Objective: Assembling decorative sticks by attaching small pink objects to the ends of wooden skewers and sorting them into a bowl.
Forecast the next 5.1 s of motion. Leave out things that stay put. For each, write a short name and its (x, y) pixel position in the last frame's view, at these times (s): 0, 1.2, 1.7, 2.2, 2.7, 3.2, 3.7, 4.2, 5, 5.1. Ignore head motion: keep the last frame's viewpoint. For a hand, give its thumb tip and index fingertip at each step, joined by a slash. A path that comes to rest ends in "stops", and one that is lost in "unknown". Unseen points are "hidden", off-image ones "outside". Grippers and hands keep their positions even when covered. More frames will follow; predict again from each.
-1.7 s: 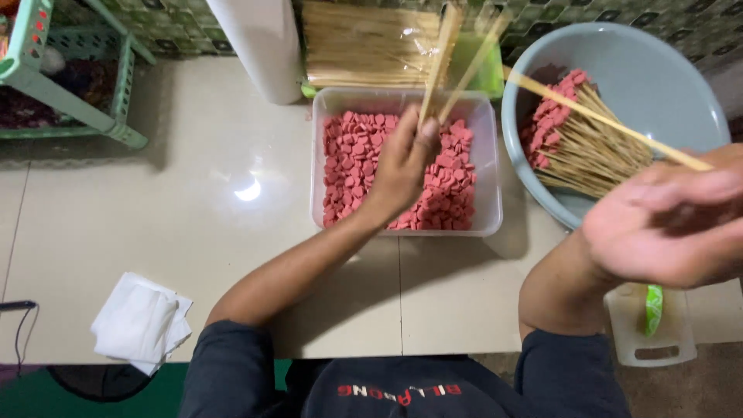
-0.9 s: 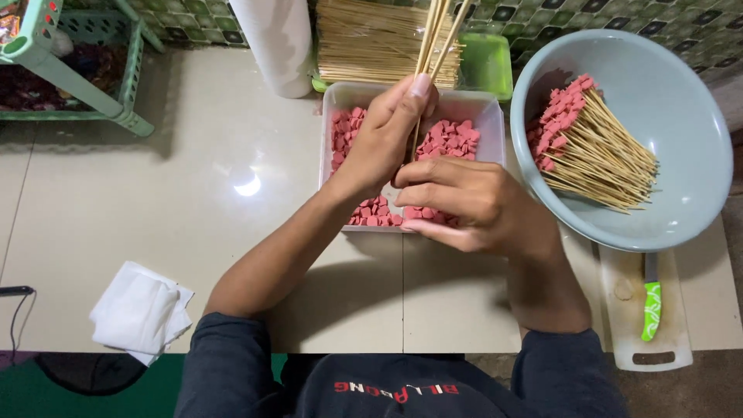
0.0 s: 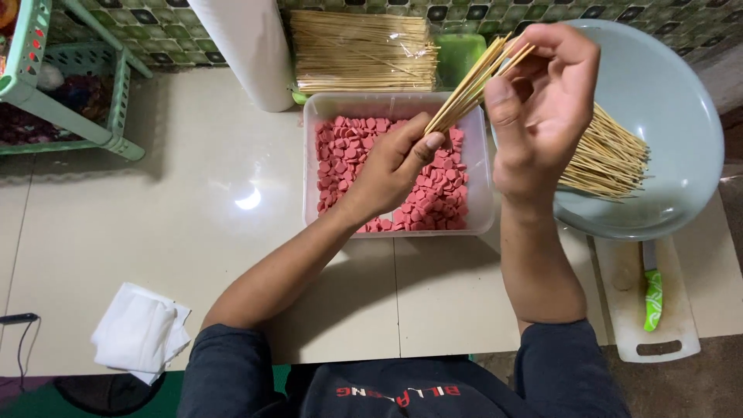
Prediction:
bundle of wooden skewers: (455, 102) (459, 108) (463, 110) (468, 118) (467, 115) (461, 121) (466, 119) stops
single wooden skewer: hidden hidden hidden hidden hidden hidden hidden hidden (532, 112) (548, 113)
left hand: (438, 138)/(442, 147) (427, 141)/(434, 130) (430, 142)/(436, 127) (438, 144)/(441, 129) (431, 142)/(438, 127) (440, 144)/(445, 129) (439, 144)/(450, 150) (438, 144)/(446, 152) (443, 145)/(441, 147) (440, 143)/(436, 150)
right hand: (496, 83)/(534, 32) (495, 95)/(520, 74) (497, 100)/(523, 75) (509, 104)/(529, 90) (504, 99)/(525, 89) (508, 107)/(526, 97) (512, 103)/(527, 91) (504, 107)/(524, 88) (604, 92)/(625, 76) (643, 95)/(667, 81)

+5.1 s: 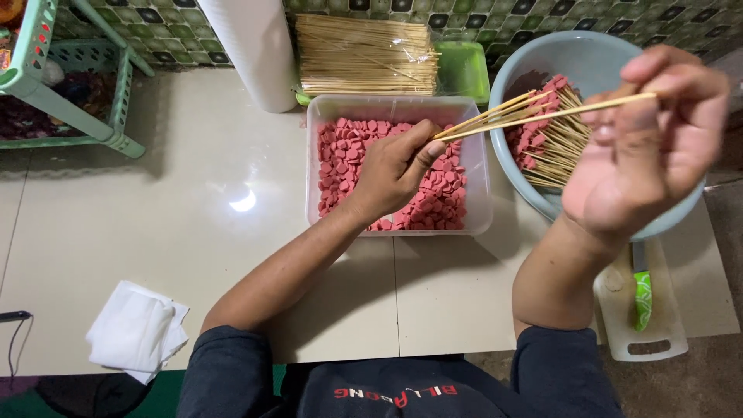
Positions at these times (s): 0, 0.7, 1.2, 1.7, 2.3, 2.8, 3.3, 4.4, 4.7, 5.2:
bundle of wooden skewers: (470, 123) (377, 76) (366, 73) (311, 62) (440, 86) (450, 94) (456, 96) (471, 121) (465, 120) (379, 88)
single wooden skewer: (548, 116) (415, 105) hidden hidden hidden hidden hidden hidden hidden hidden
left hand: (441, 144)/(436, 150) (351, 81)/(398, 101) (363, 89)/(382, 110) (327, 88)/(357, 94) (427, 139)/(445, 141) (429, 150)/(430, 158) (433, 152)/(443, 156) (437, 161)/(429, 187) (430, 161)/(423, 188) (382, 118)/(400, 137)
right hand: (637, 100)/(659, 88) (431, 237)/(445, 226) (351, 208)/(351, 214) (421, 143)/(405, 124) (461, 117)/(437, 69) (438, 118)/(420, 103) (439, 117)/(428, 103) (475, 116)/(518, 56) (465, 119)/(521, 49) (472, 113)/(466, 53)

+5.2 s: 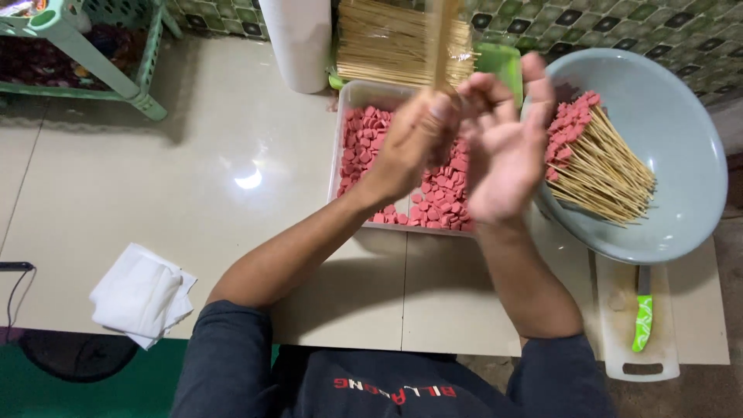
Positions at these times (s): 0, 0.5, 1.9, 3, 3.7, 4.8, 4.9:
bundle of wooden skewers: (441, 75) (479, 88) (438, 147) (459, 142) stops
left hand: (441, 106)/(451, 128) (474, 142)/(483, 156) (394, 139)/(404, 133) (422, 132)/(426, 122) (422, 109)/(426, 101) stops
right hand: (531, 113)/(528, 53) (512, 118)/(490, 75) (446, 162)/(441, 152) (462, 161)/(462, 143) stops

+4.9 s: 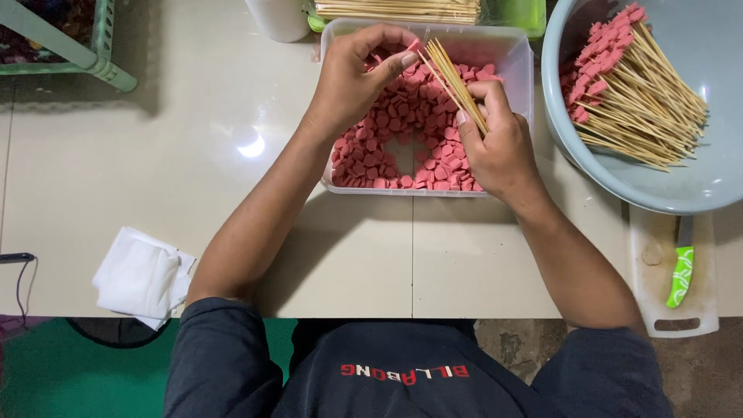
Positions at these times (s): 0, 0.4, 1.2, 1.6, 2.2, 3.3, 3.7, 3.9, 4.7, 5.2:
bundle of wooden skewers: (461, 92) (462, 91) (467, 89) (467, 89) (466, 89) (468, 89) (460, 79) (429, 47) (427, 43) (423, 25)
single wooden skewer: (453, 96) (454, 96) (459, 96) (460, 98) (459, 98) (456, 106) (442, 97) (414, 62) (421, 67) (426, 72)
small pink piece: (413, 45) (415, 45) (424, 44) (428, 47) (425, 49) (428, 58) (407, 55) (374, 44) hidden hidden
left hand: (414, 59)/(419, 46) (415, 60)/(419, 45) (416, 65)/(425, 36) (416, 73)/(427, 38) (417, 69)/(426, 44) (409, 77)/(428, 50) (359, 29)/(366, 2) (328, 18)/outside (325, 17)/outside (337, 11)/outside
right hand: (467, 116)/(465, 95) (466, 115)/(466, 94) (469, 114)/(469, 93) (469, 115)/(470, 94) (467, 115)/(470, 94) (468, 114)/(469, 95) (462, 96)/(459, 89) (438, 54)/(436, 55) (402, 44)/(403, 36) (440, 38)/(432, 32)

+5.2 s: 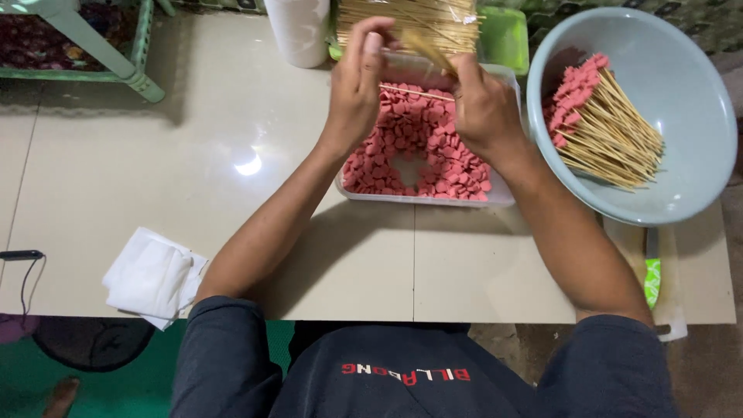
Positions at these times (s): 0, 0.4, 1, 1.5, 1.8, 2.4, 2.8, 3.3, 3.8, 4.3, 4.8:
bundle of wooden skewers: (443, 63) (445, 101) (440, 112) (430, 96) (446, 109) (446, 126) (452, 123) (467, 116) stops
left hand: (378, 44)/(398, 27) (461, 112)/(476, 103) (456, 108)/(466, 97) (444, 100)/(452, 91) (445, 118)/(453, 107) (397, 144)/(400, 142) (403, 147)/(413, 137) (427, 95)/(431, 83) (421, 91)/(426, 77) stops
right hand: (458, 74)/(451, 69) (443, 133)/(431, 93) (493, 104)/(450, 103) (446, 129)/(429, 112) (453, 128)/(448, 126) (458, 142)/(458, 143) (462, 143)/(461, 140) (473, 141)/(476, 127) (470, 144)/(473, 130) stops

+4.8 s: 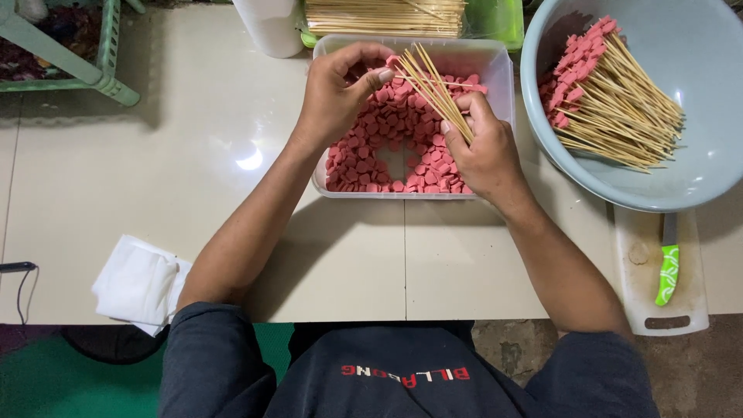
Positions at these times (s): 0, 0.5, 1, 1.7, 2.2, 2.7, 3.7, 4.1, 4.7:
bundle of wooden skewers: (441, 99) (446, 98) (449, 101) (447, 97) (456, 87) (404, 55) (439, 37) (417, 93) (410, 106)
single wooden skewer: hidden (437, 100) (439, 103) (438, 101) (442, 99) (393, 65) (410, 81) stops
small pink piece: (392, 62) (399, 58) (402, 63) (403, 62) (405, 53) (336, 59) (345, 70) stops
left hand: (393, 75)/(396, 57) (392, 74)/(400, 54) (393, 80)/(402, 59) (393, 78)/(404, 60) (380, 99)/(392, 89) (403, 157)/(401, 162) (408, 165)/(393, 159) (399, 168)/(407, 172) (387, 173)/(391, 169)
right hand: (450, 126)/(452, 114) (454, 124)/(457, 111) (453, 126)/(456, 113) (454, 124)/(457, 110) (456, 113)/(453, 105) (416, 65)/(417, 56) (434, 58)/(435, 58) (420, 118)/(410, 122) (418, 131)/(409, 133)

